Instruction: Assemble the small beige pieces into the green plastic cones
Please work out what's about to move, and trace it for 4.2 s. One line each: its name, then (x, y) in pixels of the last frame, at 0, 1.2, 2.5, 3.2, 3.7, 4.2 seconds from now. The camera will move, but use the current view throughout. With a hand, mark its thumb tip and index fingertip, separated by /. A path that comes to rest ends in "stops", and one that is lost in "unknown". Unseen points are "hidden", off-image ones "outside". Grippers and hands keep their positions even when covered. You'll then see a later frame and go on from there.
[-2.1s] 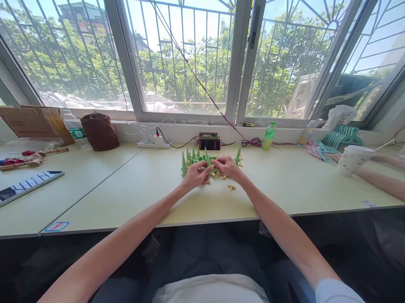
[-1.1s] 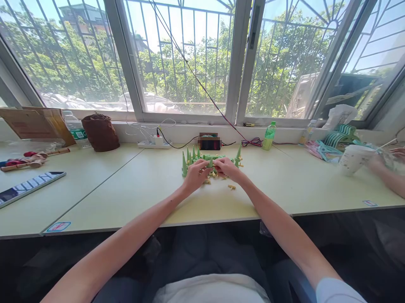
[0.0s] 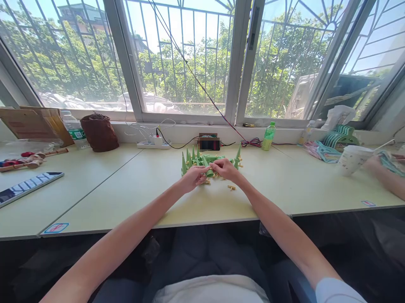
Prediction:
left hand: (212, 167)/(210, 170) (213, 168)/(208, 175) (215, 176)/(211, 176) (207, 164)/(206, 165) (209, 165)/(208, 164) (207, 163)/(204, 163)
right hand: (209, 164)/(216, 173) (207, 172)/(218, 174) (226, 179)/(225, 179) (214, 167)/(216, 168) (213, 167)/(215, 168) (209, 166)/(210, 166)

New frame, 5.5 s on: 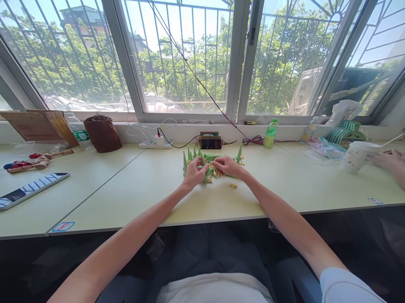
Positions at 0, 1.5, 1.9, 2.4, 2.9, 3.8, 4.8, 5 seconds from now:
green plastic cone: (206, 174) (206, 172) (206, 172) (206, 172) (207, 173) (207, 172) (207, 173) (203, 159)

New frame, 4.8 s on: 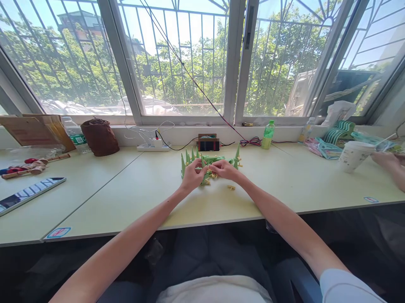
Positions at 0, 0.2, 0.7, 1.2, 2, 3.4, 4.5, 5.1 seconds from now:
green plastic cone: (205, 175) (202, 162) (188, 174) (188, 171) hidden hidden hidden hidden
green plastic cone: hidden hidden (234, 176) (234, 176) (235, 175) (208, 157) stops
small beige piece: (231, 188) (231, 188) (231, 188) (231, 188) (231, 188) (231, 188) (224, 178) (218, 160)
left hand: (209, 167)/(206, 166) (207, 163)/(205, 163) (194, 171)/(188, 177) (195, 172)/(189, 175) (208, 164)/(205, 171) (213, 165)/(211, 163) (216, 167)/(209, 172) (213, 165)/(208, 167)
right hand: (208, 166)/(216, 174) (211, 161)/(215, 171) (221, 156)/(223, 161) (225, 161)/(223, 162) (228, 175)/(227, 173) (219, 171)/(220, 173) (223, 180)/(224, 181) (217, 160)/(218, 161)

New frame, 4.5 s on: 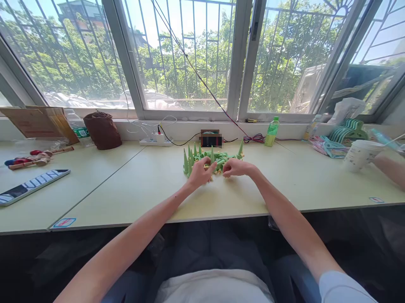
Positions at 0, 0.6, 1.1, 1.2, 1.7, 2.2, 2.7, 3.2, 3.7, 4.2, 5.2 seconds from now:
small beige piece: (226, 174) (221, 156) (213, 160) (213, 160) (214, 159) stops
left hand: (218, 163)/(212, 167) (216, 161)/(210, 162) (214, 158)/(207, 163) (214, 157)/(206, 163) (215, 159)/(207, 163) (212, 156)/(207, 163) (213, 157)/(207, 164) (214, 158)/(208, 165) (215, 162)/(209, 168) stops
right hand: (225, 176)/(226, 177) (219, 156)/(221, 157) (215, 162)/(214, 162) (215, 162)/(213, 162) (216, 161)/(213, 162) (216, 161)/(214, 161) (216, 161)/(212, 162) (216, 163)/(212, 164) (216, 164)/(217, 169) (216, 160)/(217, 165) (215, 159)/(223, 169)

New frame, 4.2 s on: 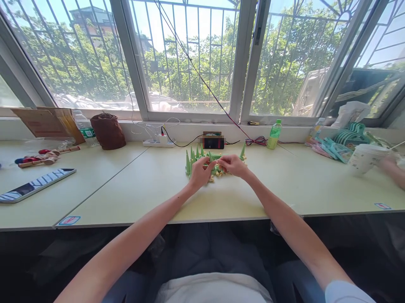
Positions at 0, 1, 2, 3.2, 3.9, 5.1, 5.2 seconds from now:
green plastic cone: (211, 160) (215, 165) (218, 167) (217, 163) (216, 162) (218, 170) (218, 169)
left hand: (217, 162)/(210, 168) (217, 165)/(217, 167) (218, 162)/(214, 169) (215, 157)/(216, 168) (218, 168)/(214, 172) (219, 166)/(215, 163) (220, 167)/(217, 163)
right hand: (218, 162)/(219, 167) (217, 161)/(224, 171) (218, 158)/(223, 166) (220, 157)/(222, 164) (217, 162)/(227, 169) stops

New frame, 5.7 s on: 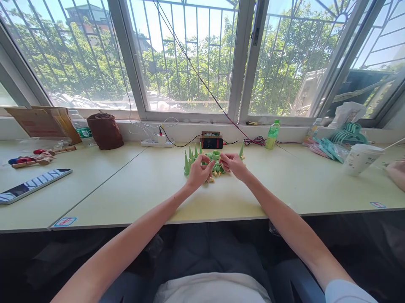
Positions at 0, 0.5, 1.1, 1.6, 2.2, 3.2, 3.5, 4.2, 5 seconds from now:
green plastic cone: (215, 157) (214, 164) (215, 161) (216, 166) (217, 169) (214, 162) (214, 161) (216, 165) (215, 168)
left hand: (216, 162)/(210, 162) (215, 159)/(214, 168) (218, 166)/(215, 164) (216, 160)/(213, 165) (219, 168)/(215, 163) (214, 158)/(216, 169) (220, 167)/(216, 170) (214, 158)/(213, 167) (219, 168)/(212, 167)

